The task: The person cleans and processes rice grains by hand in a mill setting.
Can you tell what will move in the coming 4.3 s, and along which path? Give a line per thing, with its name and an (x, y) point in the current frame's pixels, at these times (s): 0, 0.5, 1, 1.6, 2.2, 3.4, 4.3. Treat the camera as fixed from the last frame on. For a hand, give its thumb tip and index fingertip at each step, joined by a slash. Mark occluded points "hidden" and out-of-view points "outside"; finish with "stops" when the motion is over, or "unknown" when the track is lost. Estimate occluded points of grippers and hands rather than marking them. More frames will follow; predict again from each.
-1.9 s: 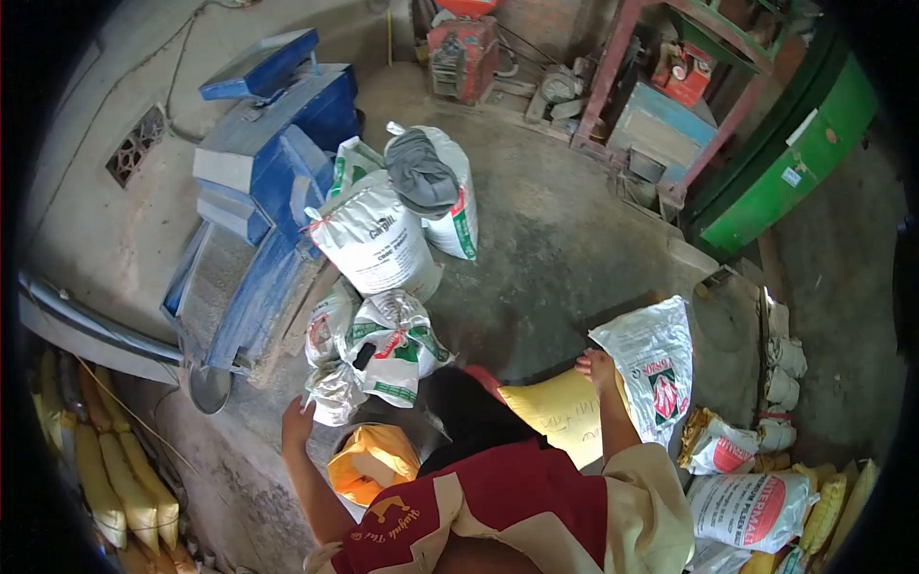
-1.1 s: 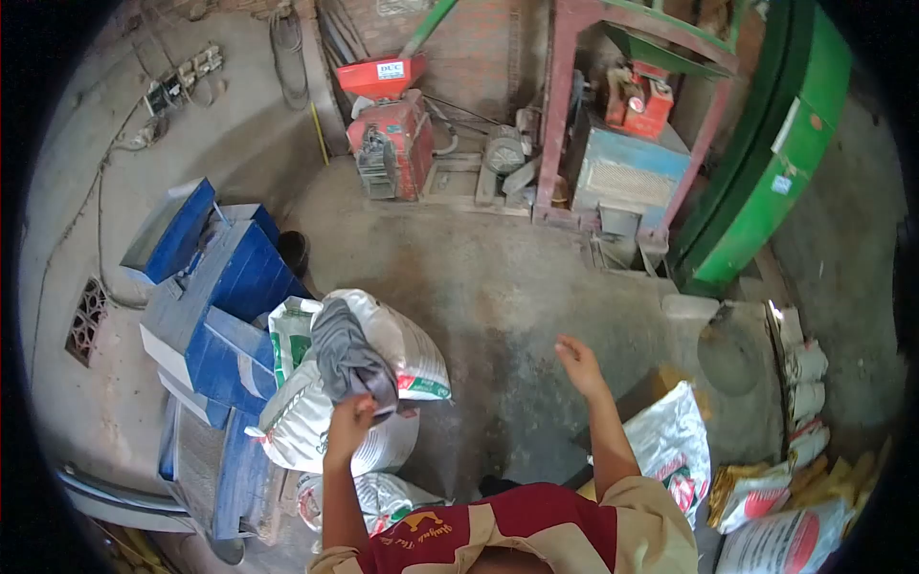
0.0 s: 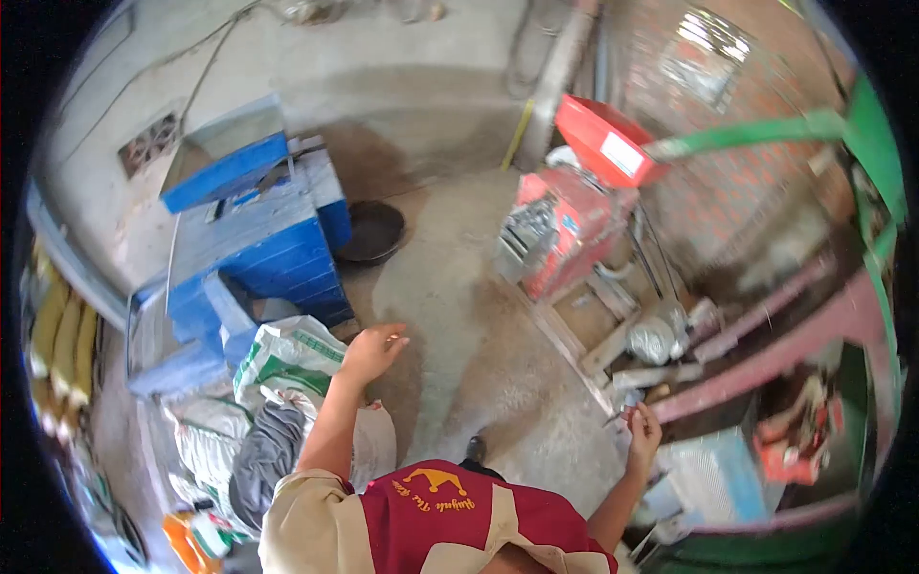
small heap of rice grains: hidden hidden (245, 153) (245, 153) (238, 174) (238, 178) (238, 182)
left hand: (404, 343)/(401, 329) (309, 288)/(301, 287) (217, 197)/(203, 199) (181, 170)/(161, 177) stops
right hand: (635, 414)/(637, 404) (440, 204)/(434, 198) (370, 130)/(366, 129) (262, 104)/(258, 110) (259, 163)/(255, 177) (252, 155)/(254, 159) (251, 160)/(251, 165)

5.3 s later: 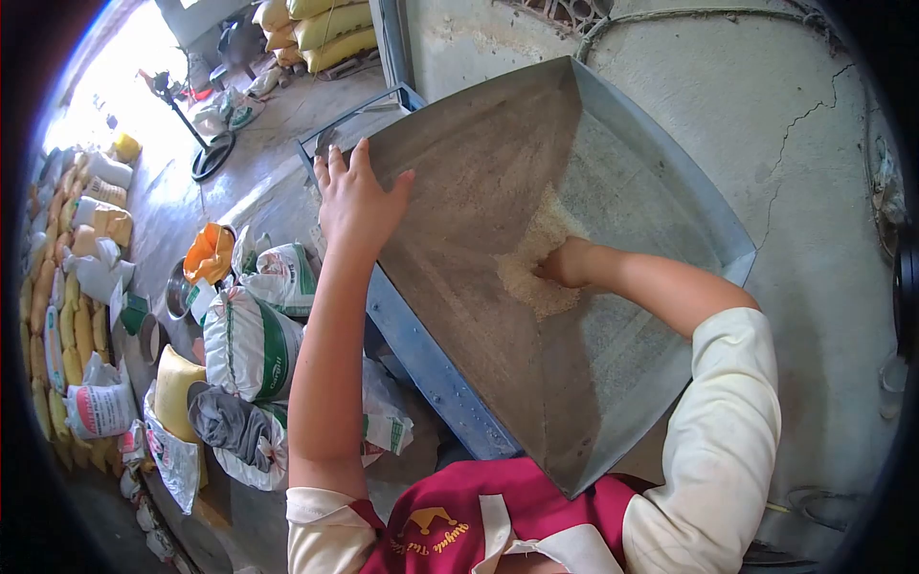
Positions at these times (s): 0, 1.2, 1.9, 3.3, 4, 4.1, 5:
right hand: (557, 276)/(530, 268) (551, 259)/(555, 227) (568, 304)/(558, 310) (584, 287)/(571, 284) (556, 276)/(534, 262) (556, 274)/(536, 261) (553, 295)/(535, 284)

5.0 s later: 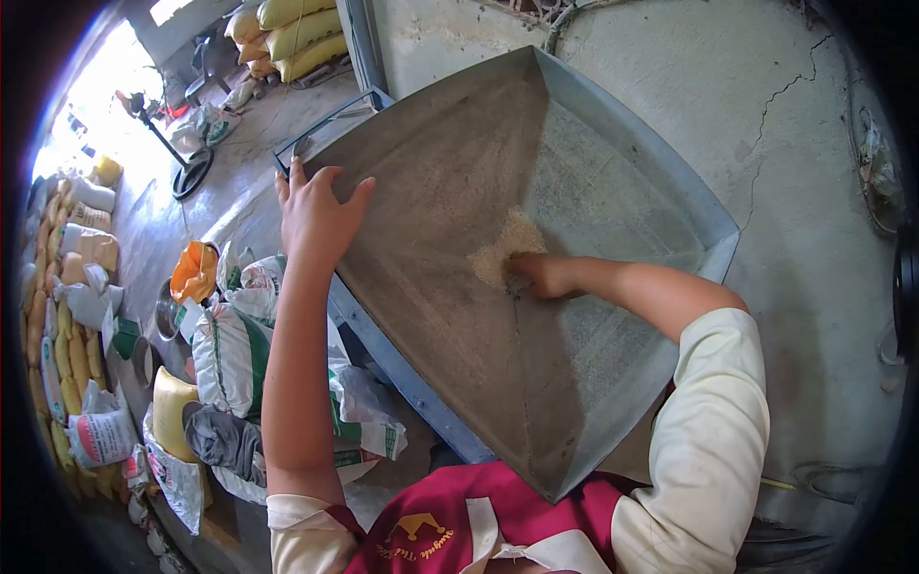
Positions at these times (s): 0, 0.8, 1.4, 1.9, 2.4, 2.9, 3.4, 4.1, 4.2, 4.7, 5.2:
small heap of rice grains: (504, 253) (513, 229) (515, 265) (517, 263) (508, 259) (502, 255) (502, 252) (510, 262) (509, 258) (495, 259) hidden
right hand: (529, 292)/(511, 282) (501, 273)/(463, 255) (518, 233)/(512, 196) (553, 263)/(554, 257) (534, 277)/(526, 276) (515, 289)/(515, 289) (512, 281)/(510, 280) (516, 245)/(510, 241) (525, 235)/(513, 227) (504, 273)/(509, 233) (492, 287)/(474, 258)

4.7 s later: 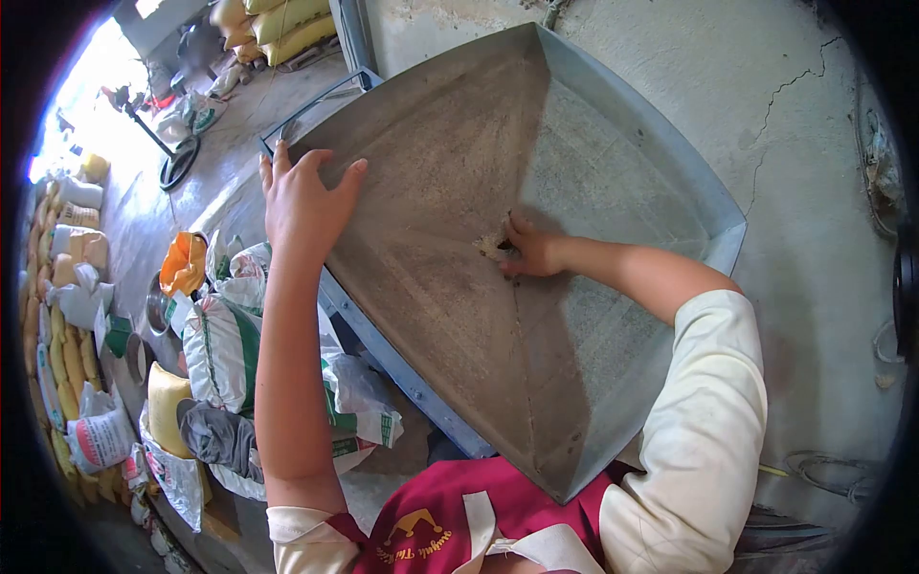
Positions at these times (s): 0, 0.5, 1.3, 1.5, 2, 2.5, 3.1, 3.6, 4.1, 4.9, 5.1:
right hand: (503, 258)/(508, 217) (492, 275)/(473, 243) (506, 256)/(509, 259) (506, 254)/(505, 253) (522, 241)/(521, 239) (523, 229)/(514, 224) (525, 227)/(504, 203) (518, 266)/(516, 252) (514, 280)/(501, 250) (518, 254)/(518, 247) (518, 267)/(514, 263)

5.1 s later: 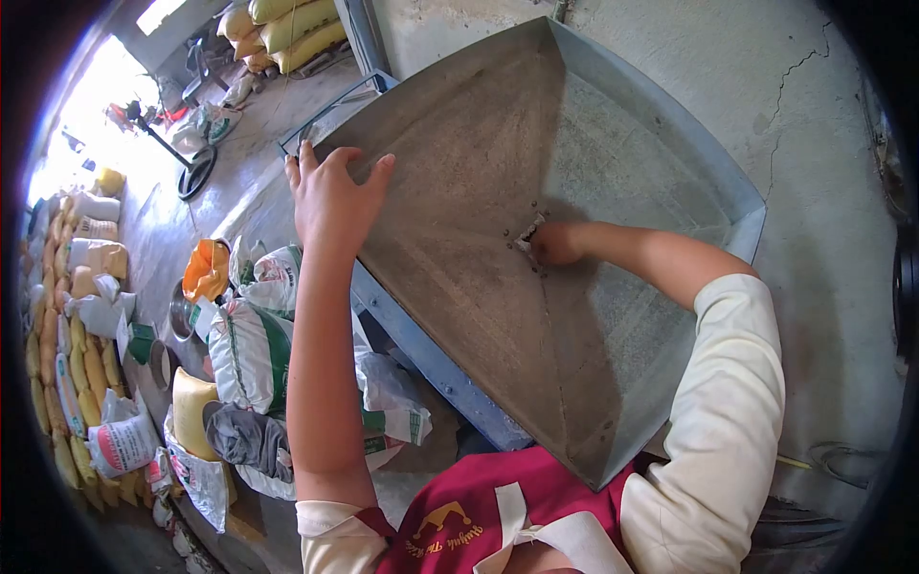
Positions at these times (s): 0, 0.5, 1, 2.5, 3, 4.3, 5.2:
left hand: (382, 162)/(347, 152) (382, 162)/(347, 152) (380, 161)/(346, 154) outside outside (160, 485)/(162, 486) (123, 367)/(126, 368)
right hand: (544, 259)/(541, 255) (553, 244)/(552, 239) (554, 206)/(539, 194) outside outside/(240, 560) (137, 418)/(131, 396) (129, 309)/(132, 290)

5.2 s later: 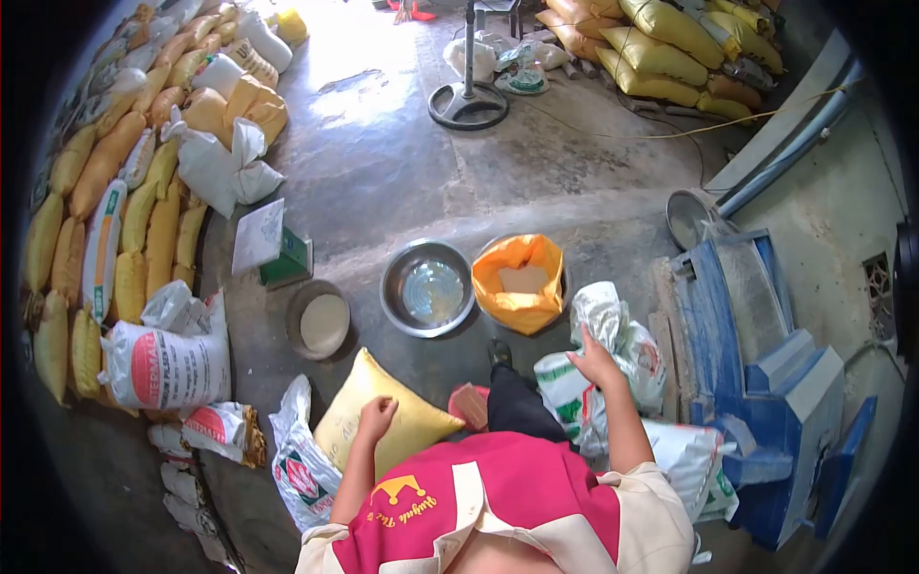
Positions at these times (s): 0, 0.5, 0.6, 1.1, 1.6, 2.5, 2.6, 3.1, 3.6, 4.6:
large stainless steel basin: (428, 288) (428, 288) (428, 288) (428, 288) (428, 288) (422, 265) (421, 261) (423, 279) (430, 289) (430, 289)
left hand: (397, 407)/(391, 403) (442, 361)/(427, 370) (436, 356)/(421, 364) (424, 364)/(414, 374) (418, 290)/(416, 292) (397, 273)/(395, 275) (397, 266)/(395, 266) (403, 305)/(402, 307) (417, 328)/(418, 334) (423, 262)/(425, 259)
right hand: (570, 357)/(588, 324) (539, 237)/(547, 218) (538, 237)/(546, 218) (505, 246)/(506, 241) (431, 258)/(431, 257) (441, 239)/(439, 230) (445, 238)/(442, 229) (452, 257)/(446, 246) (441, 266)/(442, 263) (434, 259)/(428, 260)

